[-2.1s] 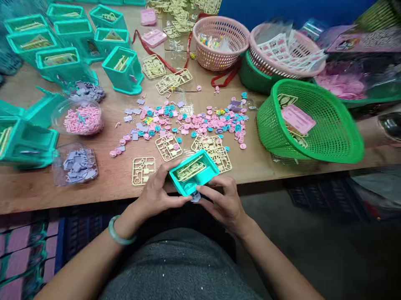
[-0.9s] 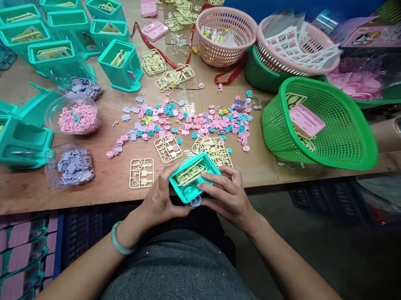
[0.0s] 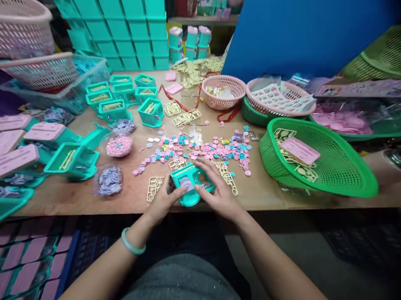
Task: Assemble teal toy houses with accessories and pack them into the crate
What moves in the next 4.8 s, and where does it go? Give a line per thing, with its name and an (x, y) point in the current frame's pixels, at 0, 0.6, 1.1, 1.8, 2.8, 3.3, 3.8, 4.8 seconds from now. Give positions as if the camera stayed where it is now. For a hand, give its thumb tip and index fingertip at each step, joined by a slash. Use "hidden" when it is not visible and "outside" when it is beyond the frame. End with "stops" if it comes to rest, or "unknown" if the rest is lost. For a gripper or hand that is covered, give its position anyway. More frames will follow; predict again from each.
purple square toy panel: (186, 185) (182, 190) (189, 187) (193, 186) (203, 194) (189, 196) (194, 201) (186, 208)
small pink toy knob: hidden hidden (248, 169) (233, 173) (206, 195) (191, 199) (195, 201) (188, 212)
left hand: (187, 185)/(183, 173) (182, 181)/(181, 174) (184, 180)/(182, 177) (187, 178)/(185, 174) (198, 188)/(191, 172) (187, 189)/(178, 172) (193, 191)/(184, 173) (189, 202)/(182, 177)
right hand: (195, 184)/(192, 163) (214, 180)/(221, 160) (248, 171)/(245, 169) (233, 173)/(233, 178) (210, 198)/(206, 202) (237, 159)/(232, 157) (247, 133)/(252, 131) (218, 183)/(223, 176)

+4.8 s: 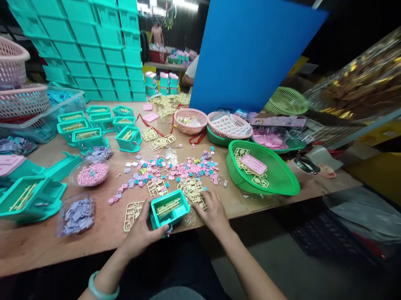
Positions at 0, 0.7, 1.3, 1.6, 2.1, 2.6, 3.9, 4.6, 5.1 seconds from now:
teal toy house: (170, 211) (170, 201) (172, 214) (172, 214) (168, 214) (168, 213) (150, 213) outside outside
pink roof lid: (254, 164) (250, 157) (273, 151) (188, 167) (173, 201) (168, 204) (140, 196) outside outside
purple square toy panel: (168, 230) (166, 216) (166, 229) (166, 229) hidden hidden (135, 217) hidden hidden
small pink toy knob: (169, 232) hidden hidden hidden hidden hidden (134, 216) hidden hidden
left hand: (169, 222)/(162, 198) (167, 208)/(156, 183) (168, 188)/(170, 177) (188, 164)/(185, 158) (154, 206)/(157, 185) (161, 207)/(160, 188) (140, 274)/(132, 190) outside (64, 221)/(18, 213)
right hand: (196, 200)/(199, 192) (255, 169)/(254, 163) (260, 152)/(264, 153) (187, 178)/(196, 152) (175, 216)/(169, 185) (171, 221)/(160, 194) (158, 237)/(159, 177) outside (114, 200)/(103, 190)

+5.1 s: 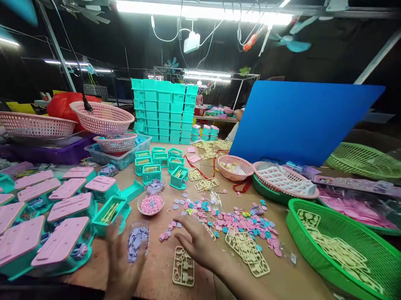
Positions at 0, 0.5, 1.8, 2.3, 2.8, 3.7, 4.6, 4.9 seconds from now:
teal toy house: (160, 159) (160, 159) (160, 159) (176, 177) (211, 217) (222, 271) (231, 267) (235, 270)
purple square toy panel: hidden hidden hidden hidden hidden (259, 207) (283, 269) (284, 269)
left hand: (140, 243)/(127, 224) (172, 164)/(176, 161) (153, 161)/(152, 157) unknown
right hand: (177, 235)/(171, 221) (179, 185)/(177, 174) (168, 176)/(163, 177) (188, 244)/(186, 244) (291, 265)/(278, 257) (265, 210)/(258, 201) (286, 275)/(287, 259) (278, 273)/(278, 262)

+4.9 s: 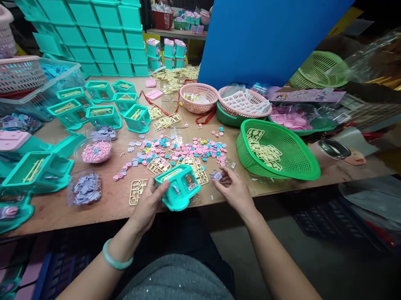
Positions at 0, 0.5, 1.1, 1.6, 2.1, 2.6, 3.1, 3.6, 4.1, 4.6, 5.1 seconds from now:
teal toy house: (178, 187) (177, 185) (182, 185) (182, 185) (184, 187) (186, 188) stops
purple square toy panel: (217, 176) (184, 189) (186, 196) (187, 198) (189, 202) (191, 206) (192, 212) (191, 210) (190, 210) (190, 210) (188, 206)
left hand: (169, 179)/(168, 175) (175, 181)/(169, 175) (180, 192)/(172, 178) (181, 192)/(172, 177) (184, 198)/(173, 179) (187, 207)/(174, 183) (185, 213)/(175, 182) (190, 220)/(176, 181) (189, 215)/(175, 180) (190, 217)/(176, 182) (188, 211)/(170, 178)
right hand: (212, 180)/(214, 172) (185, 196)/(188, 186) (184, 201)/(188, 193) (185, 200)/(189, 193) (186, 208)/(190, 197) (191, 212)/(192, 201) (197, 216)/(202, 196) (195, 211)/(194, 190) (195, 210)/(192, 195) (195, 209)/(191, 193) (194, 205)/(188, 188)

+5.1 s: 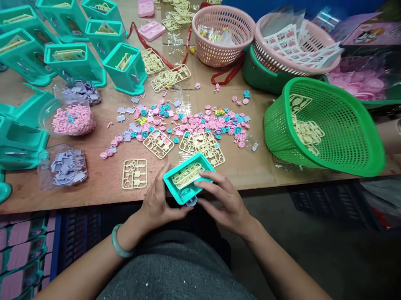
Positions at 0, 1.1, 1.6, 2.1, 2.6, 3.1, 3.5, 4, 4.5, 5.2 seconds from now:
teal toy house: (189, 179) (131, 211) (153, 179) (167, 173) (156, 177) (135, 190) (135, 194) (136, 196) (140, 194) (147, 193)
purple square toy panel: (192, 202) (120, 219) (147, 181) (160, 174) (149, 179) (127, 191) (131, 194) (141, 198) (154, 202) (160, 202)
small lilac toy knob: hidden hidden hidden hidden (200, 119) (178, 172) (177, 173) (176, 174) (159, 203) (162, 207)
left hand: (190, 204)/(169, 163) (104, 206)/(120, 184) (134, 174)/(136, 156) (148, 162)/(152, 154) (133, 171)/(140, 158) (111, 185)/(125, 174) (113, 190)/(125, 178) (123, 194)/(125, 181) (142, 199)/(133, 178) (151, 207)/(137, 181)
right hand: (199, 199)/(194, 182) (178, 153)/(172, 149) (225, 122)/(218, 122) (222, 111)/(215, 111) (198, 124)/(195, 124) (190, 176)/(180, 173) (179, 172)/(179, 177) (177, 176)/(174, 179) (165, 207)/(162, 209) (169, 212)/(165, 214)

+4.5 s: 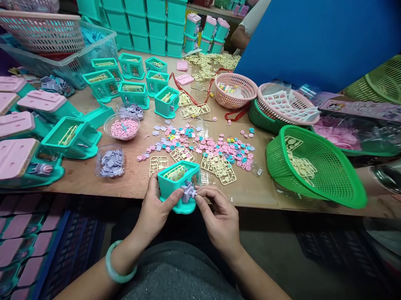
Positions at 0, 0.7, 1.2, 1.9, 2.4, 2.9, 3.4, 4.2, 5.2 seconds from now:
teal toy house: (179, 185) (181, 186) (180, 189) (184, 172) (180, 161) (176, 149) (182, 168) (178, 173) (174, 198)
pink roof lid: (184, 79) (184, 79) (184, 79) (184, 79) (178, 78) (187, 66) (191, 160) (181, 163) (170, 197)
left hand: (181, 188)/(170, 174) (185, 197)/(171, 178) (184, 199)/(169, 178) (178, 180)/(170, 151) unknown
right hand: (198, 197)/(196, 197) (200, 201)/(197, 202) (198, 205)/(195, 208) (201, 120)/(198, 117) (181, 88)/(176, 76) (186, 72)/(186, 74) (194, 177)/(187, 147) (184, 181)/(176, 152) (185, 203)/(168, 172)

